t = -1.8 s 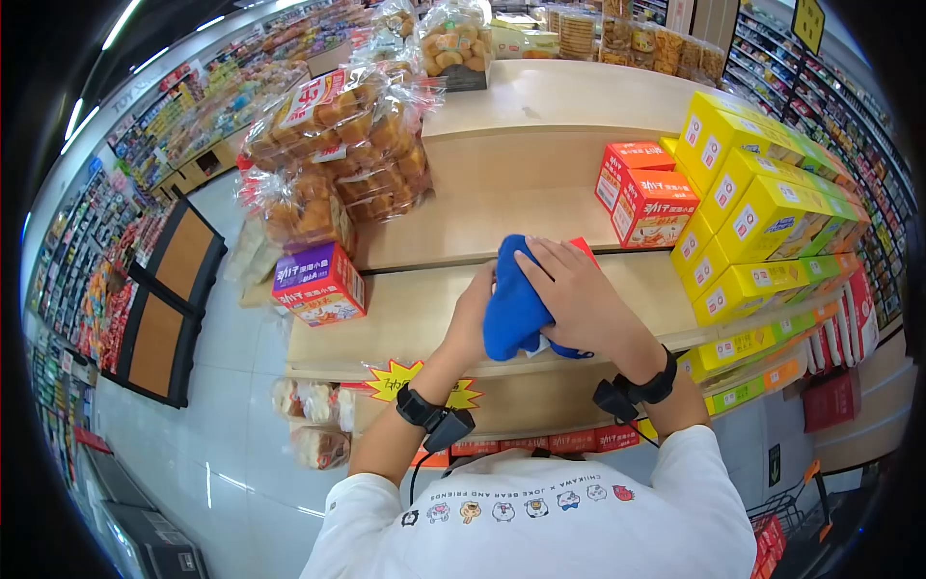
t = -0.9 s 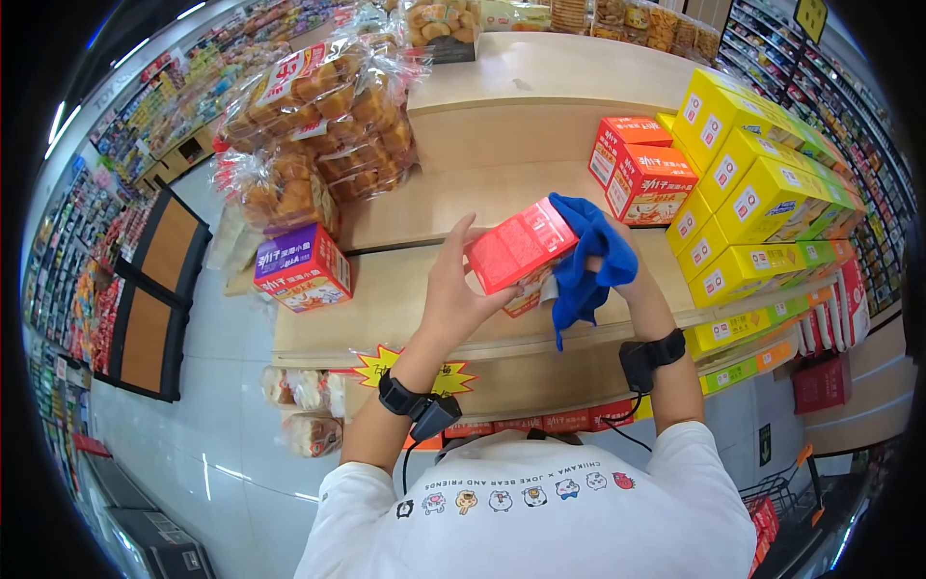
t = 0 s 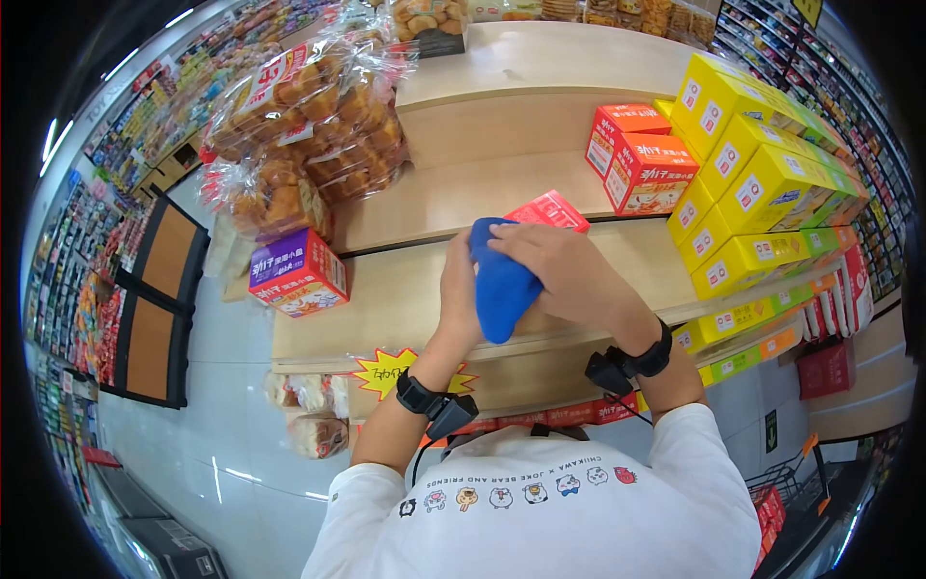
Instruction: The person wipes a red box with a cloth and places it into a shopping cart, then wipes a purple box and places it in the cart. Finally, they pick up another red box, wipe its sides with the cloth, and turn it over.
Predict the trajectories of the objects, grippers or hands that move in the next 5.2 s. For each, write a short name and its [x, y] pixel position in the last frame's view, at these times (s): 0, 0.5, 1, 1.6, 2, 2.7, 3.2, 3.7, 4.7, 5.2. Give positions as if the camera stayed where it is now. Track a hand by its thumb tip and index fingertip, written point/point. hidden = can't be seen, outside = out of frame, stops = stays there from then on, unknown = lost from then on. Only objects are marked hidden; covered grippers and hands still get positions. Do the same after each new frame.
blue cloth: [501, 282] [508, 270] [531, 238] [560, 228] [532, 264] [530, 267] [604, 265] [631, 205] [535, 202] [492, 235]
red snack box: [538, 239] [536, 237] [523, 256] [523, 256] [522, 248] [522, 263] [543, 260] [540, 263] [538, 268] [533, 278]
left hand: [520, 273]/[479, 228] [526, 281]/[482, 229] [525, 275]/[486, 230] [526, 280]/[484, 230] [526, 280]/[486, 230] [537, 283]/[497, 220] [521, 294]/[480, 212] [521, 290]/[496, 234] stops
right hand: [529, 284]/[499, 244] [534, 271]/[512, 235] [554, 241]/[538, 212] [556, 224]/[551, 210] [525, 261]/[523, 247] [549, 287]/[518, 214] [581, 276]/[586, 220] [625, 198]/[631, 180] [565, 196]/[558, 172] [515, 227]/[506, 199]

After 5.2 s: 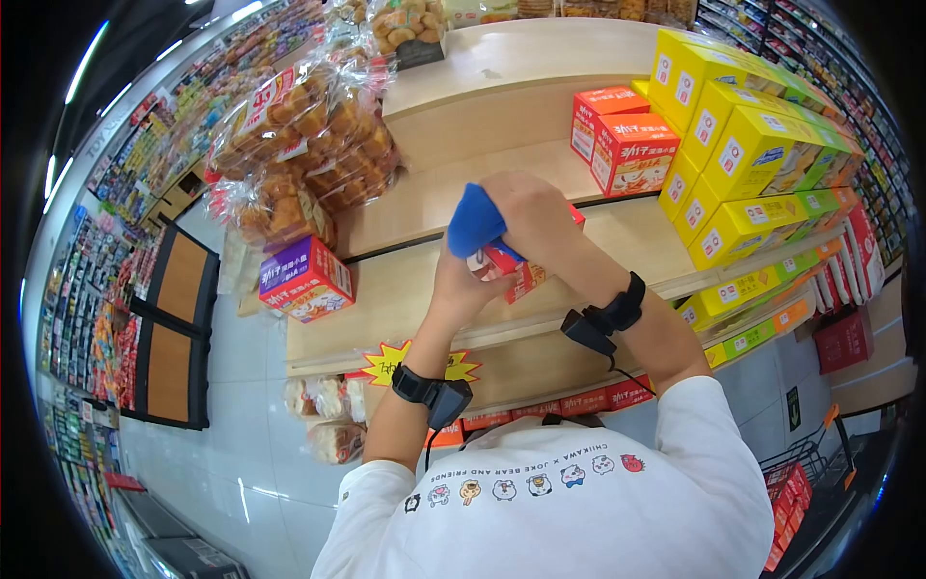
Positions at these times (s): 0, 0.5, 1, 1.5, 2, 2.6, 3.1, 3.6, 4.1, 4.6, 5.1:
blue cloth: [476, 223] [533, 193] [564, 206] [503, 308] [549, 321] [521, 408] [665, 450] [792, 485] [800, 523] [836, 530] hidden
red snack box: [521, 261] [524, 255] [523, 244] [510, 205] [478, 241] [486, 282] [613, 347] [760, 412] [813, 482] [821, 503] [795, 545]
left hand: [516, 275]/[485, 226] [519, 281]/[482, 232] [511, 266]/[475, 226] [465, 255]/[450, 229] [424, 300]/[424, 268] [422, 318]/[486, 296] [592, 338]/[636, 342] [766, 415]/[780, 419] [826, 455]/[826, 475] [843, 478]/[831, 499] [817, 522]/[801, 542]
right hand: [497, 213]/[485, 187] [550, 193]/[548, 162] [569, 222]/[592, 174] [509, 316]/[490, 302] [536, 331]/[552, 302] [529, 405]/[521, 400] [662, 428]/[704, 407] [789, 478]/[818, 452] [807, 512]/[814, 499] [839, 515]/[844, 513] unknown

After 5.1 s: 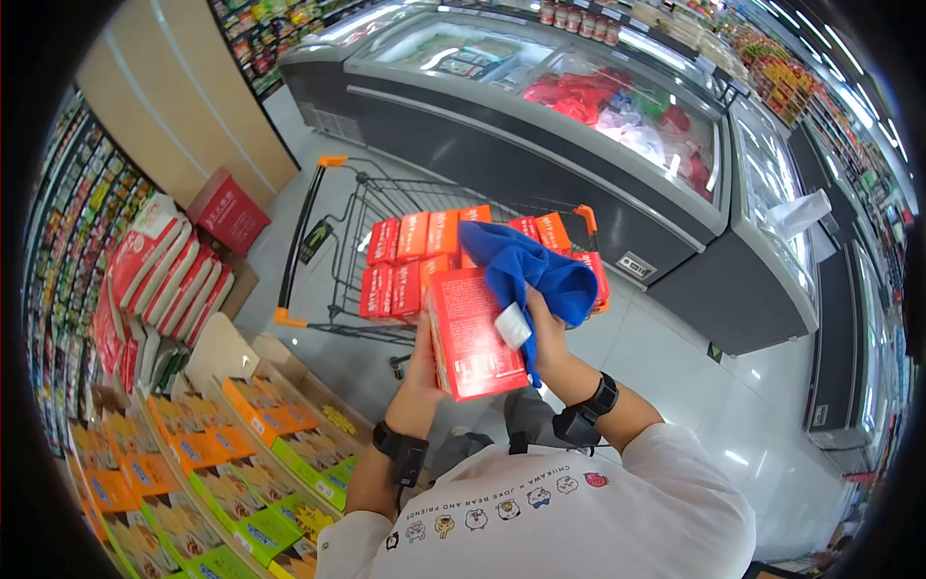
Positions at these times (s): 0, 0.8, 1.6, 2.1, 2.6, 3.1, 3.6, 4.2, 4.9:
blue cloth: [531, 278] [621, 214] [548, 190] [536, 205] [555, 221] [554, 228] [585, 176] [593, 252] [646, 534]
red snack box: [475, 333] [581, 220] [517, 198] [509, 213] [514, 210] [513, 211] [515, 214] [515, 214] hidden
left hand: [422, 311]/[459, 300] [544, 213]/[525, 218] [529, 189]/[504, 189] [529, 225]/[506, 191] [526, 239]/[519, 192] [525, 237]/[514, 192] [584, 188]/[565, 175] [596, 273]/[569, 253] [631, 539]/[603, 555]
right hand: [521, 282]/[510, 272] [621, 189]/[592, 194] [541, 189]/[538, 188] [530, 204]/[530, 204] [552, 220]/[550, 221] [553, 229]/[550, 232] [601, 161]/[581, 169] [613, 212]/[568, 206] [659, 530]/[654, 549]

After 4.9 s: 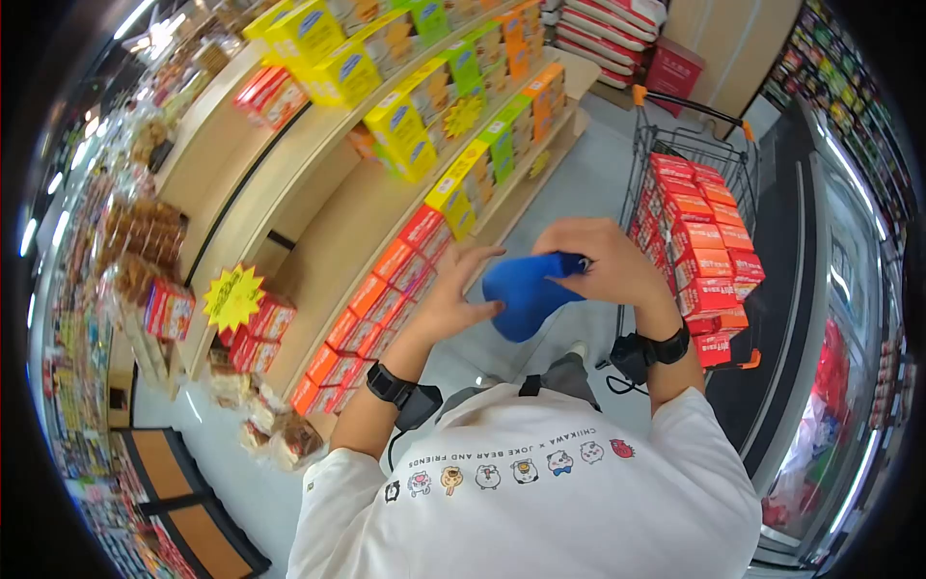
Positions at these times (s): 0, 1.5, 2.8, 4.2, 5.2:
blue cloth: [527, 291] [399, 261] [415, 266] [439, 257] [416, 251]
left hand: [496, 307]/[500, 253] [376, 242]/[401, 231] [405, 271]/[426, 242] [403, 225]/[431, 215] [411, 247]/[433, 226]
right hand: [556, 274]/[541, 252] [445, 251]/[443, 248] [411, 234]/[399, 230] [414, 230]/[407, 222] [420, 217]/[414, 209]

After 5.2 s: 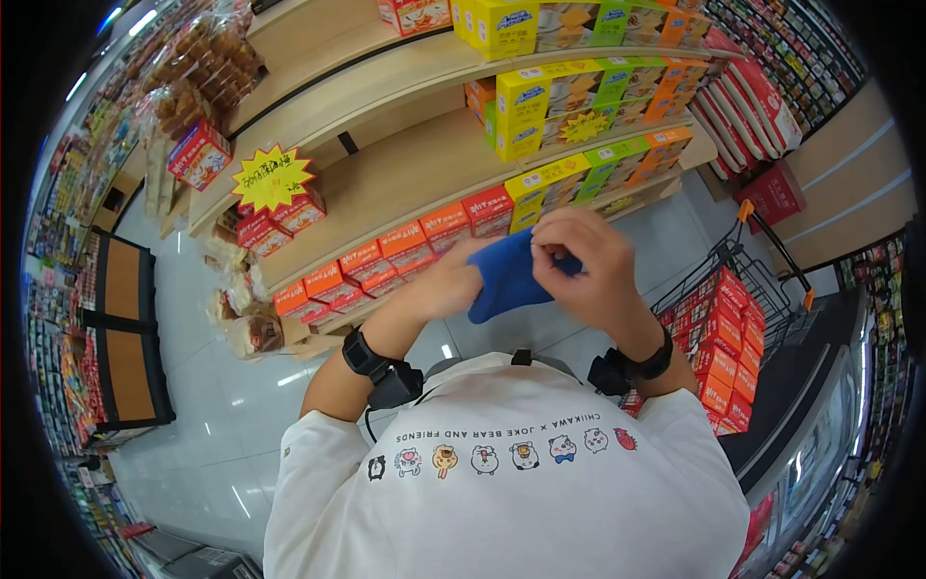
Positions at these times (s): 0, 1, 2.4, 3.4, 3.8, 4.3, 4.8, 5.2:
blue cloth: [511, 275] [421, 293] [363, 135] [222, 124] [217, 133] [275, 78] [306, 43] [303, 47]
purple-topped red snack box: [198, 155] [198, 155] [198, 155] [198, 155] [197, 153] [251, 105] [315, 85] [307, 89]
left hand: [505, 265]/[536, 254] [410, 294]/[439, 279] [320, 131]/[330, 129] [175, 177]/[172, 171] [178, 171]/[168, 161] [229, 132]/[217, 118] [294, 98]/[281, 84] [296, 98]/[283, 84]
right hand: [539, 249]/[541, 241] [450, 254]/[453, 247] [372, 112]/[363, 114] [220, 104]/[219, 112] [213, 119]/[210, 129] [271, 67]/[274, 68] [314, 52]/[314, 33] [291, 81]/[286, 60]

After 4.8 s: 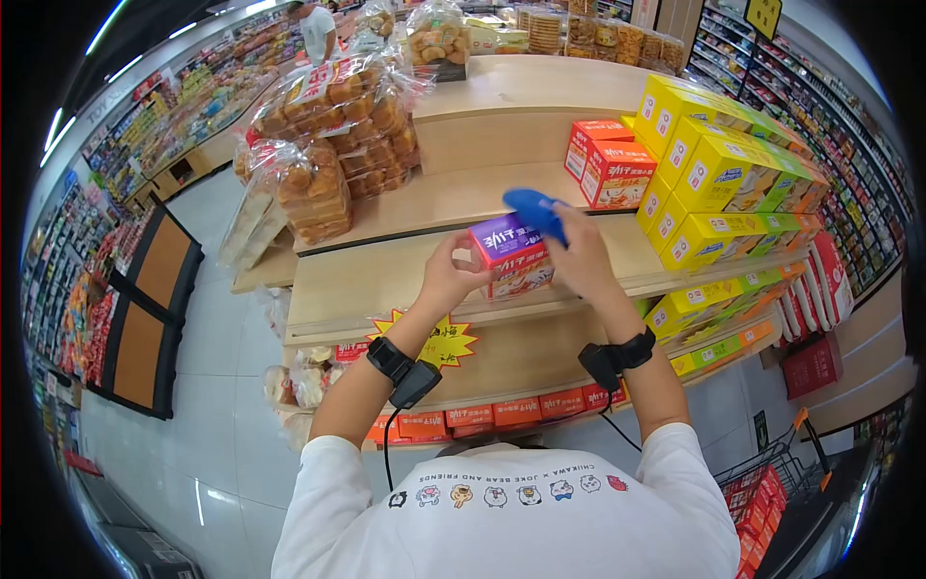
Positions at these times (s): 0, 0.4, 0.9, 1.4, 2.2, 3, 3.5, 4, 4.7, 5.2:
blue cloth: [537, 214] [534, 221] [534, 216] [516, 222] [551, 218] [508, 230] [563, 223] [625, 232] [585, 229] [619, 229]
purple-topped red snack box: [512, 255] [499, 254] [503, 257] [491, 256] [504, 255] [485, 282] [538, 251] [576, 249] [538, 253] [561, 256]
left hand: [495, 275]/[473, 236] [496, 275]/[475, 237] [497, 276]/[474, 239] [492, 271]/[473, 230] [497, 278]/[476, 238] [498, 282]/[474, 238] [545, 265]/[534, 213] [557, 254]/[539, 214] stops
right hand: [548, 237]/[551, 206] [509, 262]/[506, 226] [505, 251]/[505, 216] [475, 258]/[481, 225] [511, 230]/[525, 204] [502, 286]/[479, 228] [561, 264]/[567, 186] [623, 248]/[619, 215] [559, 267]/[551, 231] [589, 258]/[593, 218]

